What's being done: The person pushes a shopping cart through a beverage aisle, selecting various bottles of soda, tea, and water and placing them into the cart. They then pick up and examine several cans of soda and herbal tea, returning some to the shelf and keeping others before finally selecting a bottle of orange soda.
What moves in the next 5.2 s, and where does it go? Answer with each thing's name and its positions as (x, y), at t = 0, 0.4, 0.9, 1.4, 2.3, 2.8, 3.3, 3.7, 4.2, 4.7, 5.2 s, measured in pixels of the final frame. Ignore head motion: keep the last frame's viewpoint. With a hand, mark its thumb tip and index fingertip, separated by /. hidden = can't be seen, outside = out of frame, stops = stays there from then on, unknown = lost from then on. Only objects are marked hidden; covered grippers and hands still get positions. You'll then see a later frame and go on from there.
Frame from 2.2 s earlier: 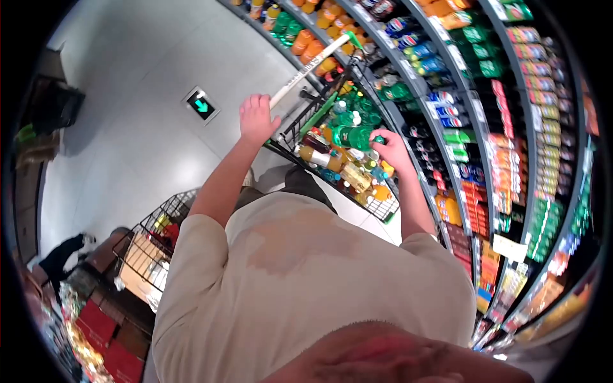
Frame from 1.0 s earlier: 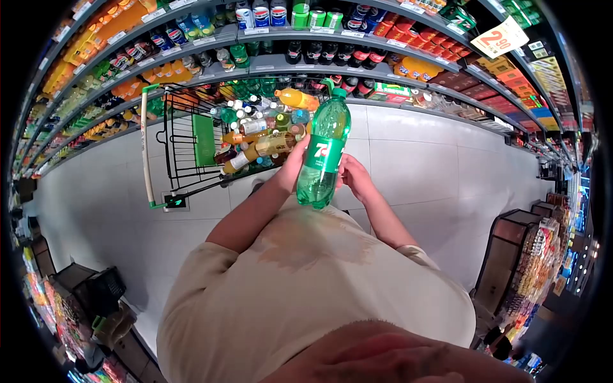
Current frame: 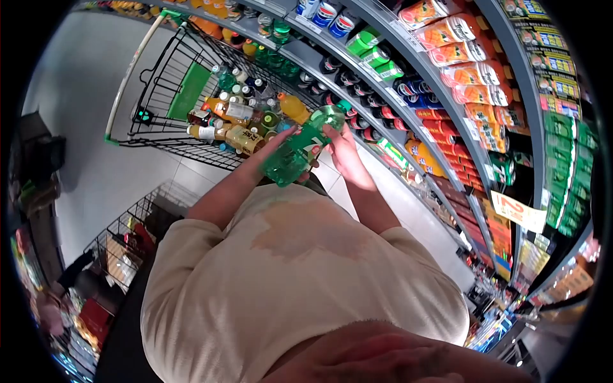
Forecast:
green 7up bottle: (303, 146) (321, 147) (284, 112) (309, 81) (293, 48) (296, 45) (294, 42) stops
green 7up bottle: (225, 78) (225, 78) (225, 78) (225, 78) (225, 78) (225, 78) (225, 78) (225, 78) (215, 71) (189, 75) (233, 101)
left hand: (293, 125)/(318, 147) (291, 140)/(309, 142) (244, 154)/(235, 151) (219, 150)/(217, 147) (245, 166)/(235, 160) (250, 166)/(240, 161) (202, 145)/(191, 154) (185, 146)/(185, 146) (186, 145)/(184, 146) (184, 144)/(181, 146) (208, 115)/(221, 111)
right hand: (325, 127)/(326, 116) (342, 129)/(335, 116) (300, 112)/(312, 94) (327, 81)/(338, 71) (290, 56)/(304, 42) (293, 47)/(304, 52) (291, 43)/(301, 48) (247, 76)/(242, 74) (209, 74)/(212, 64) (187, 69)/(191, 62) (229, 64)/(235, 65)

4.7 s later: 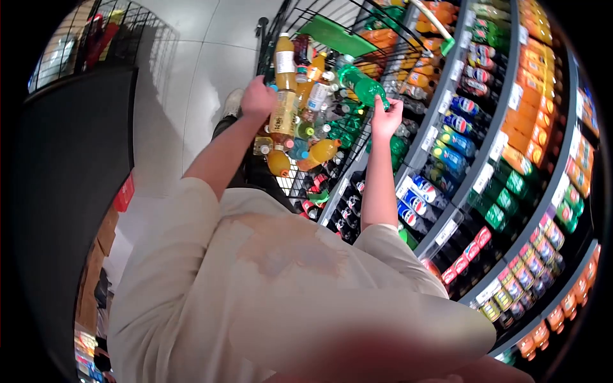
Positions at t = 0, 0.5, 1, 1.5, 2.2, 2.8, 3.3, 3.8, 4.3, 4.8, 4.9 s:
shopping cart: (321, 96) (319, 96) (319, 96) (327, 108) (360, 117) (360, 117) (360, 117) (360, 117) (333, 91) (327, 89) (322, 85)
green 7up bottle: (363, 85) (350, 172) (364, 213) (376, 194) (379, 180) (375, 155) (366, 164) (373, 169) stops
left hand: (269, 87)/(262, 79) (331, 147)/(333, 154) (346, 201)/(355, 186) (271, 168)/(271, 154) (259, 179)/(261, 170) (210, 190)/(204, 182) (226, 180)/(221, 169) (228, 170)/(223, 161) (225, 158)/(220, 149) (167, 135)/(164, 131) (157, 143)/(155, 137)
right hand: (378, 97)/(386, 102) (395, 182)/(393, 188) (377, 227)/(380, 216) (373, 196)/(387, 200) (373, 181)/(384, 184) (381, 163)/(384, 169) (379, 166)/(382, 171) (332, 193)/(346, 196) (293, 180)/(288, 180) (269, 187)/(264, 190) (267, 183)/(263, 187)

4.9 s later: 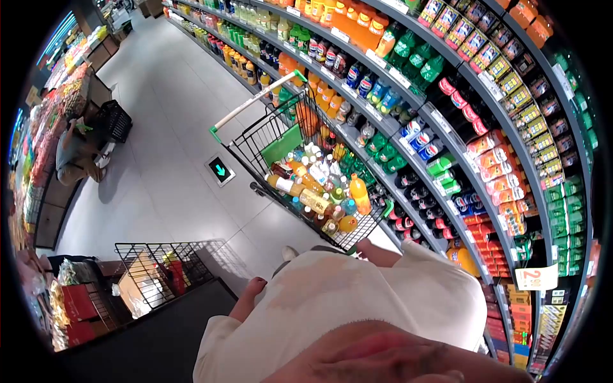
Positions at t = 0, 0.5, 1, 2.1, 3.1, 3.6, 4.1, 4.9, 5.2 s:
clear bottle with green label: hidden hidden hidden hidden (336, 163) (279, 142) (265, 145) (256, 158) (254, 160)
clear bottle with green label: hidden hidden hidden hidden hidden hidden hidden (332, 166) (337, 149)
left hand: (268, 283)/(265, 283) (261, 239)/(259, 236) (245, 114)/(241, 101) (239, 117)/(235, 119) (241, 115)/(235, 115) (277, 142)/(288, 151) (268, 138)/(271, 147) (262, 160)/(263, 158) (262, 160)/(263, 160)
right hand: (353, 246)/(354, 250) (359, 243)/(357, 247) (357, 254)/(363, 252) (310, 188)/(314, 186) (337, 168)/(341, 164) (297, 132)/(303, 130) (330, 168)/(336, 167) (334, 169)/(338, 167) (344, 150)/(349, 152)

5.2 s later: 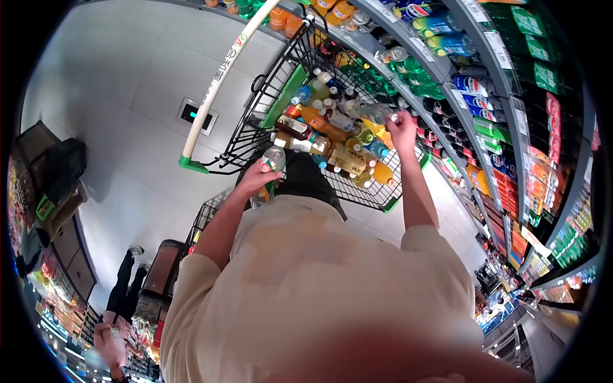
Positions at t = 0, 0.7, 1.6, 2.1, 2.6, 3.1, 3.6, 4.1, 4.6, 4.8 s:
clear bottle with green label: (267, 175) (268, 175) (270, 173) (337, 115) (391, 58) (385, 45) (387, 44) (395, 56) stops
clear bottle with green label: (374, 114) (380, 48) (384, 46) hidden hidden hidden hidden hidden hidden hidden
left hand: (280, 173)/(278, 166) (281, 174)/(278, 163) (283, 172)/(278, 162) (321, 132)/(307, 89) (257, 86)/(223, 65) (255, 86)/(223, 63) (259, 81)/(230, 57) stops
right hand: (386, 119)/(392, 117) (386, 53)/(393, 56) (378, 48)/(382, 46) (335, 130)/(351, 100) (383, 58)/(398, 51) (376, 44)/(390, 37) (379, 44)/(387, 44) (352, 135)/(351, 132) (302, 102)/(302, 101) (301, 99)/(301, 96)

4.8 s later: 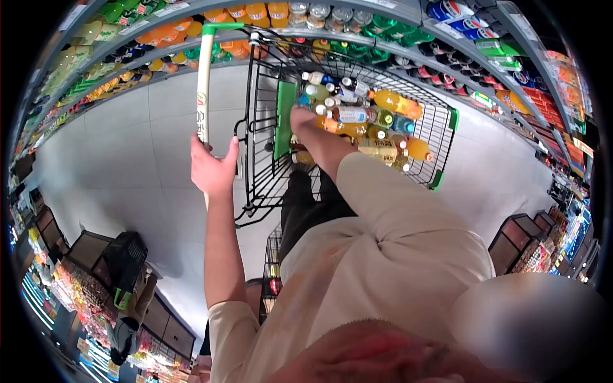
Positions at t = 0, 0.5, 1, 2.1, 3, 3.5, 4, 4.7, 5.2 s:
shopping cart: (337, 123) (328, 130) (324, 153) (371, 145) (360, 132) (365, 143) (358, 166) (383, 181) (400, 188)
blue and yellow soda bottle: (304, 101) (300, 107) (314, 176) (462, 51) outside outside stops
left hand: (237, 139)/(197, 136) (233, 140)/(193, 138) (229, 164)/(192, 155) (239, 201)/(206, 193) (230, 194)/(218, 195) (231, 189)/(221, 188) (239, 200)/(226, 198) (288, 212)/(266, 214) (404, 226)/(413, 210)
right hand: (298, 115)/(297, 112) (295, 115)/(303, 103) (329, 178)/(324, 166) (466, 58)/(499, 61) (436, 5)/(459, 3) (386, 211)/(391, 198) (366, 227)/(367, 216) (404, 259)/(403, 254) (408, 275)/(406, 273)

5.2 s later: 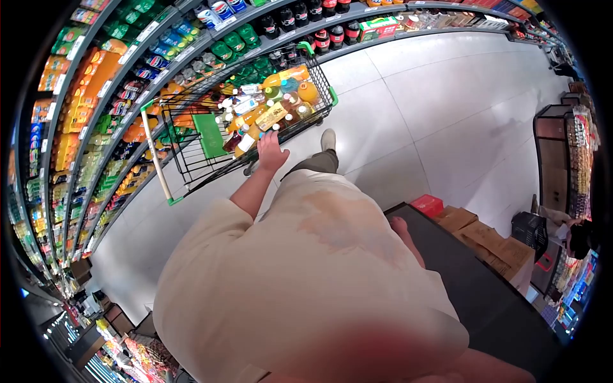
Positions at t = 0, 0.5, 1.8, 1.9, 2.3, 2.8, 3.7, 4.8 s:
shopping cart: (244, 123) (247, 111) (262, 86) (258, 87) (257, 88) (244, 91) (248, 102) (259, 103)
left hand: (286, 150)/(276, 131) (320, 117)/(314, 113) (361, 85)/(341, 94) (361, 86)/(340, 93) (363, 79)/(343, 78) (273, 129)/(253, 128) (279, 133)/(267, 140) (219, 144)/(223, 148)
right hand: (391, 218)/(389, 218) (411, 164)/(408, 161) (444, 62)/(441, 63) (441, 60)/(438, 62) (417, 67)/(412, 67) (372, 61)/(367, 62) (354, 66)/(337, 68) (310, 79)/(306, 79)

